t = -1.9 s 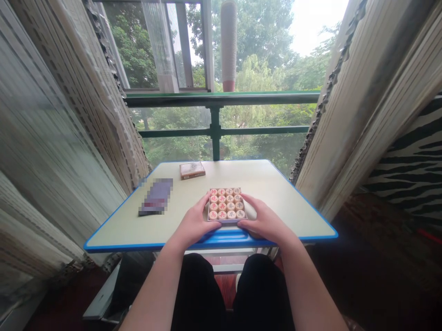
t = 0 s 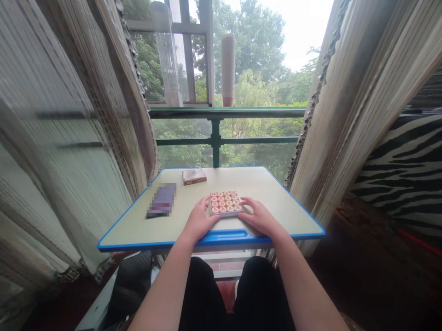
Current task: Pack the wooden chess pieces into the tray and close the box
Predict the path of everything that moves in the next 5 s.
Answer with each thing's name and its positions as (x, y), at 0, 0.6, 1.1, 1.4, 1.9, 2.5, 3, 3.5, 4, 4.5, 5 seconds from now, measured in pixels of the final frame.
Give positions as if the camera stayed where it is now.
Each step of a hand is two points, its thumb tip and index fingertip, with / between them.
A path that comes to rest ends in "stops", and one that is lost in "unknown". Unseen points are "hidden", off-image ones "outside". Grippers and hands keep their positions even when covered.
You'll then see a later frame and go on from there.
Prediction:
left hand: (218, 215)/(211, 196) (210, 195)/(207, 193) (212, 193)/(210, 196) (212, 195)/(210, 197) (212, 196)/(212, 196) (212, 195)/(210, 196) (211, 194)/(210, 196) (209, 194)/(210, 193) (213, 192)/(217, 191) (204, 191)/(204, 189) (206, 193)/(209, 191)

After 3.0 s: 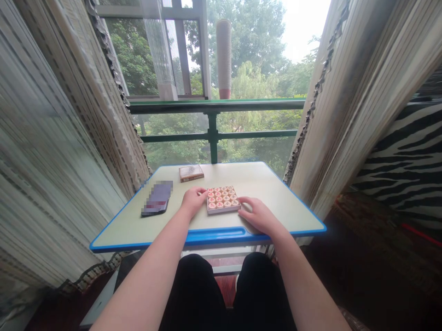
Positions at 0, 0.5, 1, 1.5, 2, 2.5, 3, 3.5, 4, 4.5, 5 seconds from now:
left hand: (208, 191)/(208, 193) (206, 191)/(207, 190) (210, 189)/(215, 188) (201, 188)/(202, 186) (203, 190)/(206, 188) (203, 183)/(203, 187) (202, 174)/(204, 183) (208, 178)/(211, 182) (208, 183)/(215, 186) stops

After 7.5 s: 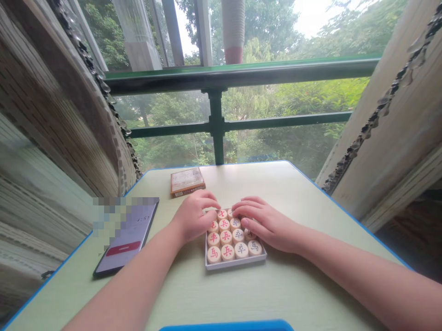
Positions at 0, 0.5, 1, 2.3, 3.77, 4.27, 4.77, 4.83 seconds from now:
white tray of wooden chess pieces: (234, 238) (234, 238) (234, 238) (230, 220) (228, 207) stops
left hand: (213, 210)/(222, 212) (211, 206)/(218, 200) (215, 276)/(216, 196) (211, 245)/(212, 191) (169, 173)/(169, 170) (168, 173)/(174, 175) (167, 173)/(176, 180) (167, 173)/(176, 180)
right hand: (243, 221)/(232, 219) (248, 223)/(239, 202) (267, 273)/(244, 198) (257, 243)/(244, 193) (198, 161)/(202, 169) (181, 177)/(193, 178) unknown

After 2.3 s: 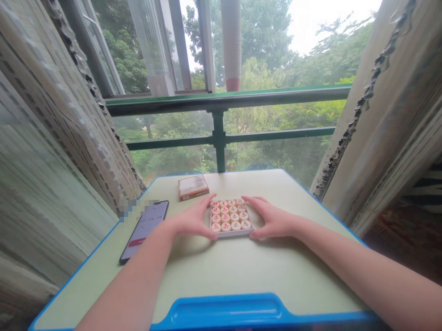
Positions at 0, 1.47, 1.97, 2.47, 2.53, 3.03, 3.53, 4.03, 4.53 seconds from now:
white tray of wooden chess pieces: (230, 218) (228, 208) stops
printed chess box lid: (193, 188) (193, 188) (191, 186) (192, 186) (192, 186) (192, 180) (195, 175) (212, 173) (213, 174)
left hand: (214, 237)/(214, 193) (179, 178)/(178, 176) (178, 178)/(181, 180) (176, 178)/(183, 185) (176, 178)/(183, 185) (179, 186)/(172, 180) (182, 186)/(174, 172) (213, 195)/(185, 166) (211, 195)/(188, 166)
right hand: (252, 236)/(242, 196) (203, 168)/(206, 175) (188, 181)/(198, 183) unknown

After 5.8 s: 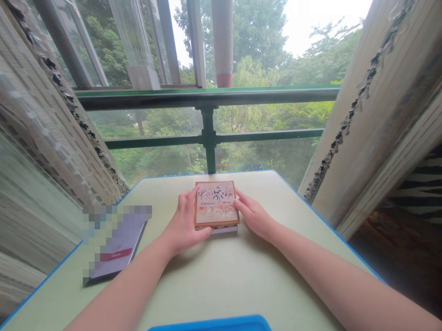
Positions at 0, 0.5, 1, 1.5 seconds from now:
left hand: (208, 226)/(199, 186) (209, 229)/(202, 191) (211, 231)/(205, 196) (210, 230)/(203, 195)
right hand: (234, 199)/(229, 184) (234, 201)/(225, 189) (232, 204)/(225, 200) (231, 203)/(225, 202)

